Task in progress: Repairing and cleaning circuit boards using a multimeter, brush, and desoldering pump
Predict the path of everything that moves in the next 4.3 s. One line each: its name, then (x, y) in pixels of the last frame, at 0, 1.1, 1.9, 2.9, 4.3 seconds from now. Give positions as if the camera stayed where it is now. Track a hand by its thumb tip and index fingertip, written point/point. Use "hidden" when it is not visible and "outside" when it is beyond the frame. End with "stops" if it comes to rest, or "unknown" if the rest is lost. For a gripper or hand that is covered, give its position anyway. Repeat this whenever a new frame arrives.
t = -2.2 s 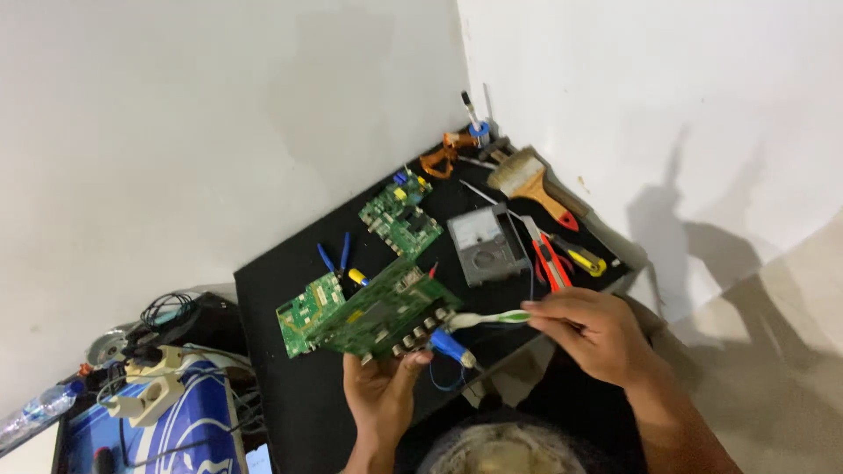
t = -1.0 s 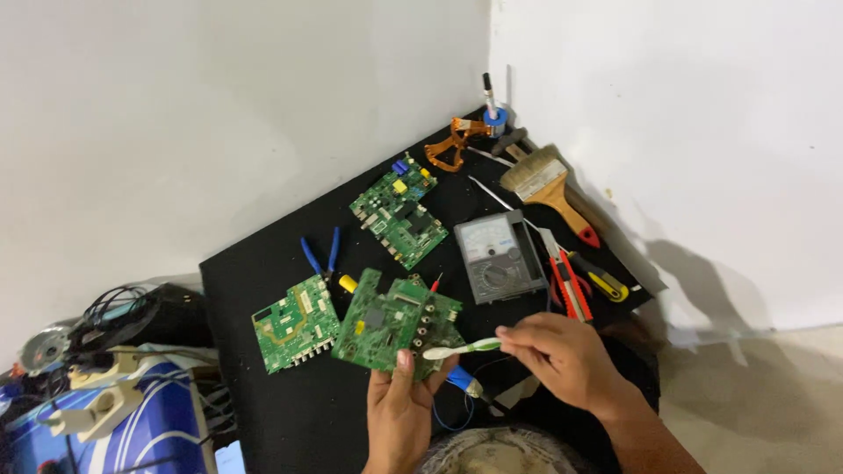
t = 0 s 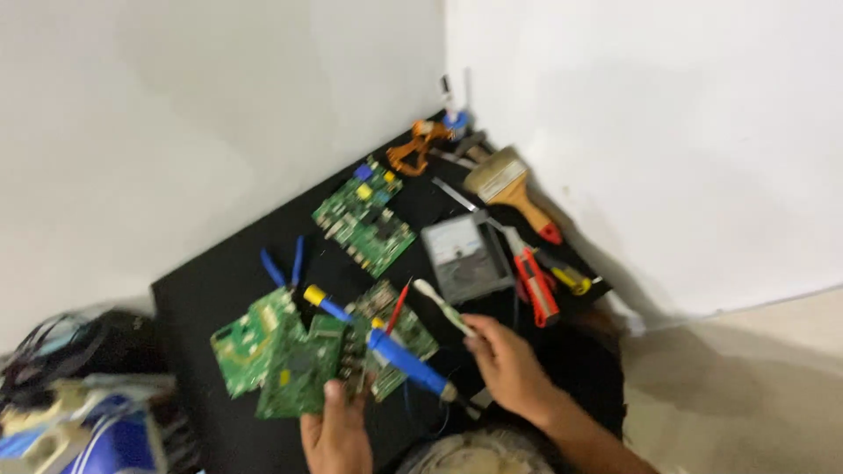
green circuit board with black jack block: (308, 369) (385, 353) (411, 375) (416, 366) (419, 337)
green and white toothbrush: (448, 311) (423, 297) stops
red utility knife: (532, 279) (549, 264) (492, 375) (490, 371) (488, 380)
left hand: (331, 389)/(309, 369) (409, 391)/(387, 356) (419, 406)/(403, 376) (418, 400)/(382, 354) (398, 383)/(384, 345)
right hand: (473, 342)/(465, 319) (543, 285)/(550, 253) (477, 382)/(473, 367) (457, 385)/(467, 380) (463, 373)/(471, 364)

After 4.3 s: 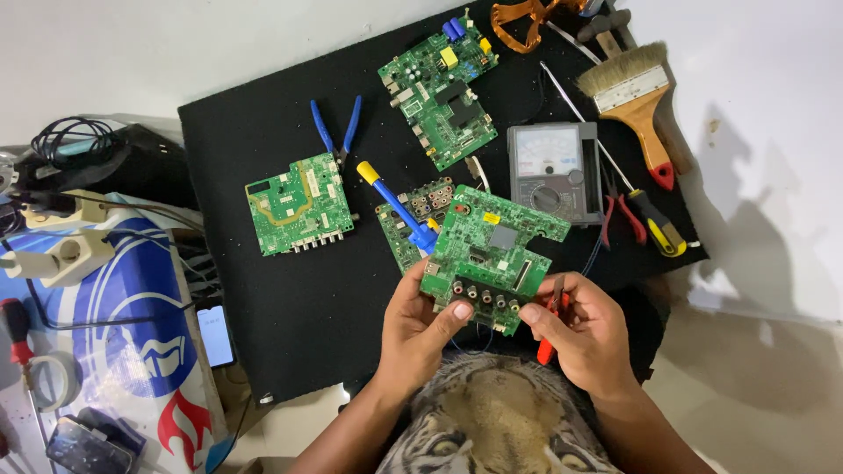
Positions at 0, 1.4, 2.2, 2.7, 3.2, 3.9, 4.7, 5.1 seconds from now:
green circuit board with black jack block: (491, 258) (455, 319) (471, 326) (468, 324) (461, 314) (456, 312) (473, 321) (480, 326)
red utility knife: (552, 323) (536, 341) (646, 339) hidden hidden hidden hidden hidden
left hand: (464, 304)/(450, 256) (480, 343)/(421, 294) (488, 343)/(426, 296) (488, 342)/(426, 295) (485, 336)/(425, 288) (484, 335)/(422, 286) (485, 339)/(416, 286) (486, 341)/(415, 279)
right hand: (528, 309)/(537, 301) (536, 349)/(530, 328) (529, 347)/(520, 338) (528, 341)/(522, 335) (521, 335)/(514, 323) (518, 336)/(515, 324) (524, 335)/(523, 330) (526, 340)/(525, 332)

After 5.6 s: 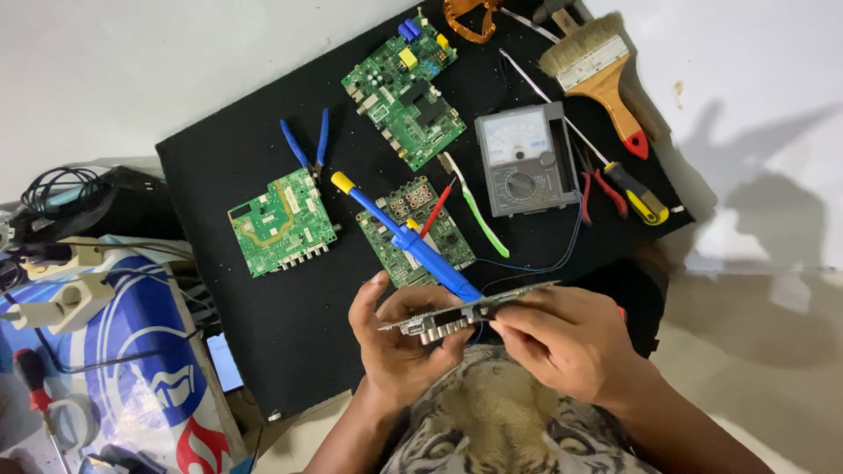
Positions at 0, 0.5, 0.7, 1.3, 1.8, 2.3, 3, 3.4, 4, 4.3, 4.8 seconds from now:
green circuit board with black jack block: (464, 312) (472, 296) (478, 291) (479, 294) (464, 300) (462, 301) (470, 291) (470, 289) (461, 291) (460, 285) (446, 303)
red utility knife: hidden (620, 311) (622, 311) (625, 312) hidden hidden (553, 318) (553, 313) (551, 311) (553, 306) (547, 316)
left hand: (465, 331)/(385, 278) (464, 331)/(396, 267) (466, 329)/(400, 264) (466, 330)/(406, 264) (466, 330)/(400, 271) (465, 331)/(399, 275) (462, 338)/(401, 279) (465, 336)/(403, 274) (463, 329)/(398, 270) stops

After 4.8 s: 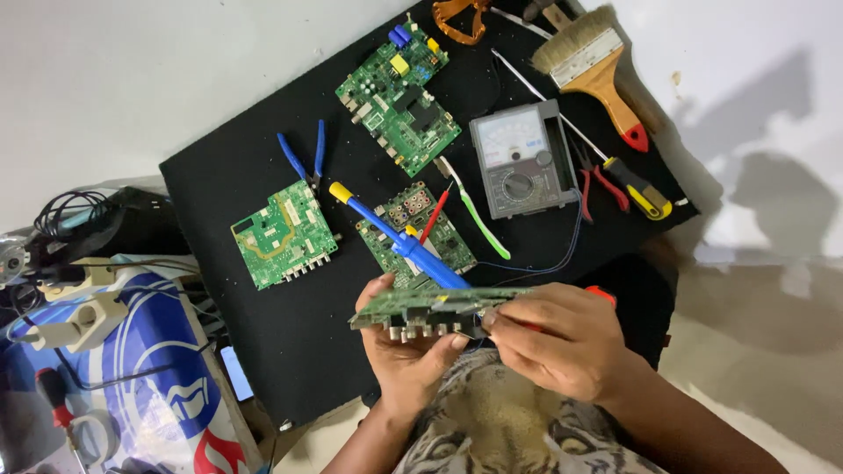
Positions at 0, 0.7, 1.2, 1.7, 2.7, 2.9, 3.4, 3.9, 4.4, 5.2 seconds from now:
green circuit board with black jack block: (441, 309) (440, 318) (439, 315) (416, 317) (406, 326) (409, 333) (417, 328) (403, 294) (436, 271) (467, 320)
red utility knife: (540, 320) (538, 321) (544, 313) hidden hidden hidden hidden (517, 331) (561, 305) (565, 341)
left hand: (458, 335)/(390, 282) (461, 339)/(390, 291) (460, 338)/(385, 286) (446, 333)/(388, 281) (442, 338)/(383, 291) (443, 338)/(384, 293) (445, 338)/(385, 291) (442, 342)/(412, 275) (429, 347)/(445, 342) (471, 340)/(445, 320)
right hand: (496, 330)/(493, 321) (491, 330)/(491, 322) (488, 327)/(488, 322) (485, 328)/(481, 323) (475, 336)/(477, 324) (476, 333)/(478, 325) (477, 335)/(475, 327) (461, 336)/(466, 320) (510, 293)/(509, 287) (503, 344)/(513, 302)

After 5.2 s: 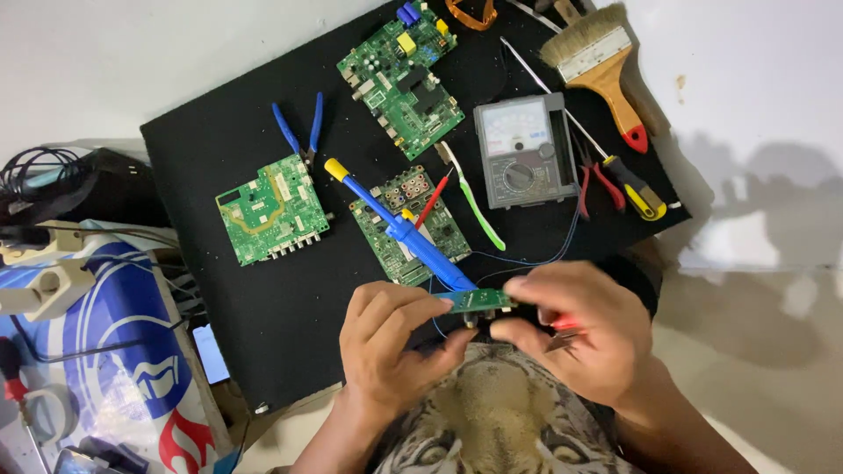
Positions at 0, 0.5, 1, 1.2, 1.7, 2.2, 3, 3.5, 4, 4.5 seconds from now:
green circuit board with black jack block: (468, 304) (467, 298) (467, 302) (465, 301) (460, 298) (463, 297) (461, 304) (456, 311) (451, 292) (450, 286)
red utility knife: (566, 329) (556, 325) (552, 329) (553, 326) (549, 323) (550, 321) (542, 316) (535, 317) (489, 311) (484, 303)
left hand: (470, 326)/(444, 303) (462, 329)/(436, 308) (466, 330)/(442, 310) (466, 328)/(443, 310) (463, 316)/(443, 308) (458, 307)/(447, 304) (439, 301)/(447, 300) (428, 302)/(439, 303) (453, 308)/(427, 292) (448, 310)/(421, 289)
right hand: (503, 331)/(516, 288) (517, 329)/(512, 322) (513, 332)/(511, 326) (511, 330)/(512, 326) (504, 326)/(507, 322) (503, 319)/(507, 321) (489, 316)/(498, 326) (483, 317)/(496, 332) (488, 308)/(499, 313) (488, 305)/(495, 303)

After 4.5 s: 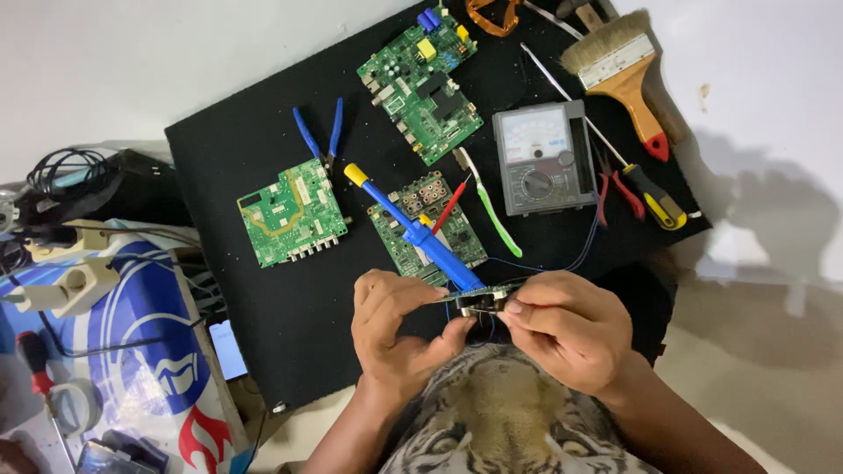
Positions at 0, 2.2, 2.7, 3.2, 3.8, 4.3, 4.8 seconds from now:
green circuit board with black jack block: (470, 296) hidden hidden (383, 230) (425, 254) (418, 242) (431, 244)
green and white toothbrush: (487, 204) hidden hidden (498, 221) (544, 262) (497, 291) (513, 238)
red utility knife: (503, 312) hidden hidden (616, 200) stops

